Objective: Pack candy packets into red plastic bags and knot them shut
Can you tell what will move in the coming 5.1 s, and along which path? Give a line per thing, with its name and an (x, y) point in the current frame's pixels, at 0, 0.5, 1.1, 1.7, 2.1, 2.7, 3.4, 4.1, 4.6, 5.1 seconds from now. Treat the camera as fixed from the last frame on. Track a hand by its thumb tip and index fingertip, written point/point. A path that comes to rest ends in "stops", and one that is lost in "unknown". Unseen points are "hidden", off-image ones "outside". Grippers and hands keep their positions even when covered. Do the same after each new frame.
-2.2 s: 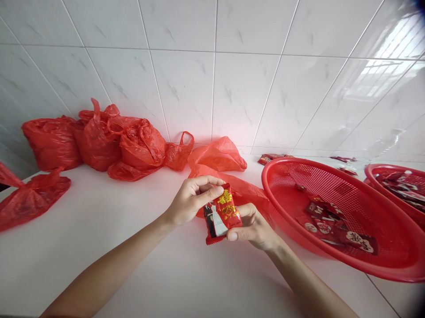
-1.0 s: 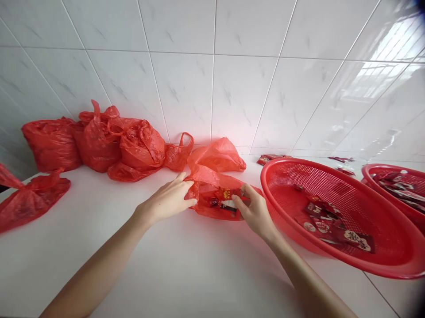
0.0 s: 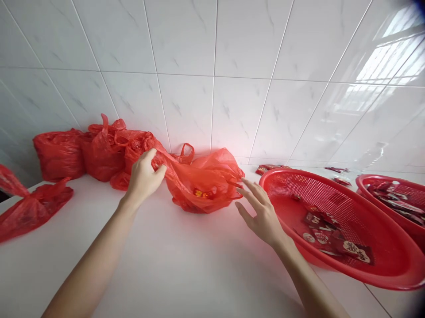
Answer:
red plastic bag: (199, 185) (191, 192) (191, 187) (212, 238) (220, 241) (217, 207) (214, 215) (216, 214) (219, 209) (218, 210)
left hand: (163, 166)/(164, 156) (170, 171)/(170, 155) (154, 167)/(165, 144) (200, 149)/(203, 138) (233, 167)/(227, 149) (215, 155)/(212, 142) (212, 168)/(220, 168) (216, 168)/(218, 158) (218, 188)/(228, 190) (223, 163)/(231, 174)
right hand: (239, 204)/(234, 190) (220, 199)/(225, 182) (228, 189)/(228, 171) (250, 138)/(244, 129) (231, 172)/(231, 142) (222, 174)/(218, 184) (217, 182)/(219, 188) (220, 166)/(221, 188) (225, 168)/(220, 170) (222, 173)/(222, 183)

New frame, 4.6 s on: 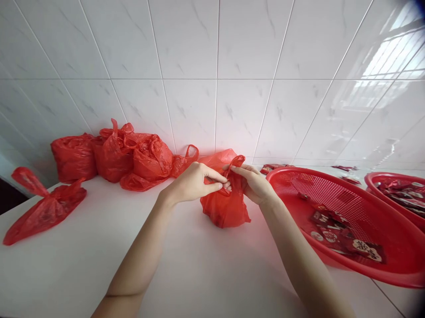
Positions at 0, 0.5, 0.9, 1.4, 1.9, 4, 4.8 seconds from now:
red plastic bag: (226, 204) (225, 204) (223, 202) (219, 197) (215, 196) (58, 217) (58, 217)
left hand: (224, 186)/(234, 187) (228, 161)/(236, 172) (225, 163)/(230, 175) (221, 163)/(221, 166) (213, 164)/(211, 168) unknown
right hand: (230, 167)/(225, 168) (228, 171)/(228, 181) (236, 174)/(224, 170) (231, 186)/(221, 192) (230, 202)/(229, 215) (280, 173)/(273, 169) (239, 195)/(233, 179)

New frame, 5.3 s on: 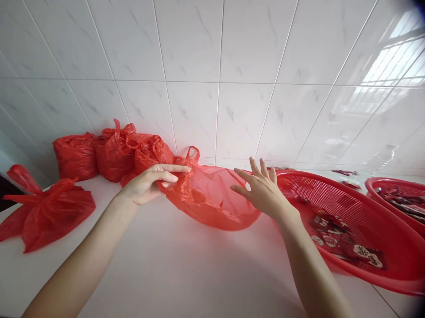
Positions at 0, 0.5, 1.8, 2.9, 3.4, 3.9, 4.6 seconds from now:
red plastic bag: (214, 197) (204, 257) (216, 230) stops
handful of red candy packets: hidden hidden hidden hidden hidden (303, 203) (255, 202)
left hand: (179, 178)/(189, 172) (182, 209)/(167, 213) (190, 229)/(193, 217) (189, 203)/(189, 202) (189, 205)/(191, 206) (188, 204)/(190, 206) (188, 222)/(193, 214)
right hand: (231, 186)/(234, 169) (223, 247)/(213, 252) (245, 218)/(234, 201) unknown

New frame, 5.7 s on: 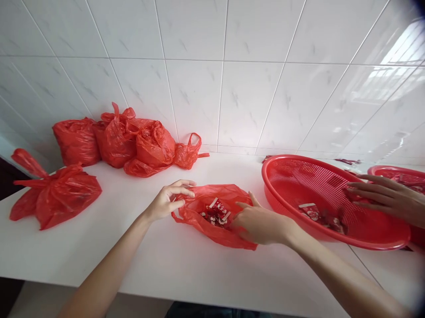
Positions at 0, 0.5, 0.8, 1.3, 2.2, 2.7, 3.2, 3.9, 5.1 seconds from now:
red plastic bag: (216, 216) (215, 212) (216, 211) (221, 203) (222, 190) (224, 179) (212, 175) (216, 184) (218, 181)
left hand: (186, 202)/(195, 199) (185, 198)/(190, 198) (191, 205)/(198, 200) (183, 203)/(190, 182) (245, 147)/(244, 133) (222, 131)/(224, 121) (219, 132)/(219, 120) (197, 184)/(200, 164) (205, 147)/(205, 139)
right hand: (242, 233)/(240, 243) (242, 223)/(228, 217) (257, 216)/(242, 193) (258, 169)/(256, 162) (240, 138)/(237, 123) (230, 174)/(225, 169) (223, 165)/(223, 164) (241, 153)/(232, 153) (232, 159)/(234, 159)

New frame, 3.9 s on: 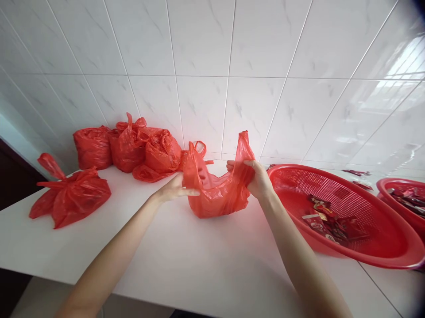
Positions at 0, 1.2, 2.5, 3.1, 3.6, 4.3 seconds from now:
red plastic bag: (219, 191) (221, 188) (227, 197) (227, 198) (225, 199) (222, 193)
left hand: (201, 190)/(204, 171) (209, 156)/(210, 148) (226, 174)/(216, 179) (229, 172)/(227, 181) (225, 171)/(223, 177) (209, 172)/(209, 172)
right hand: (243, 161)/(235, 162) (235, 168)/(237, 167) (236, 178)/(229, 174) (236, 182)/(235, 171) (228, 178)/(224, 171) (241, 182)/(237, 182)

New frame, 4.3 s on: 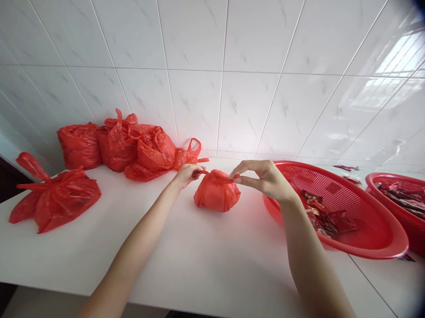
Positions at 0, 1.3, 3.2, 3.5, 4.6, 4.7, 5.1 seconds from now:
red plastic bag: (216, 192) (240, 204) (95, 203) stops
red plastic bag: (188, 155) (188, 155) (188, 155) (188, 155) (218, 181) (215, 186) (209, 201)
stuffed red plastic bag: (153, 153) (153, 153) (153, 153) (153, 153) (177, 156) (172, 153) (166, 152)
left hand: (204, 170)/(204, 170) (245, 187)/(240, 186) (106, 184)/(55, 171) (176, 172)/(177, 163) (199, 177)/(197, 167) (195, 173)/(192, 165) (198, 171)/(199, 171)
right hand: (235, 179)/(232, 180) (230, 163)/(231, 167) (243, 174)/(236, 169) (206, 227)/(197, 218) (227, 200)/(224, 190) (227, 204)/(222, 194) (219, 228)/(210, 232)

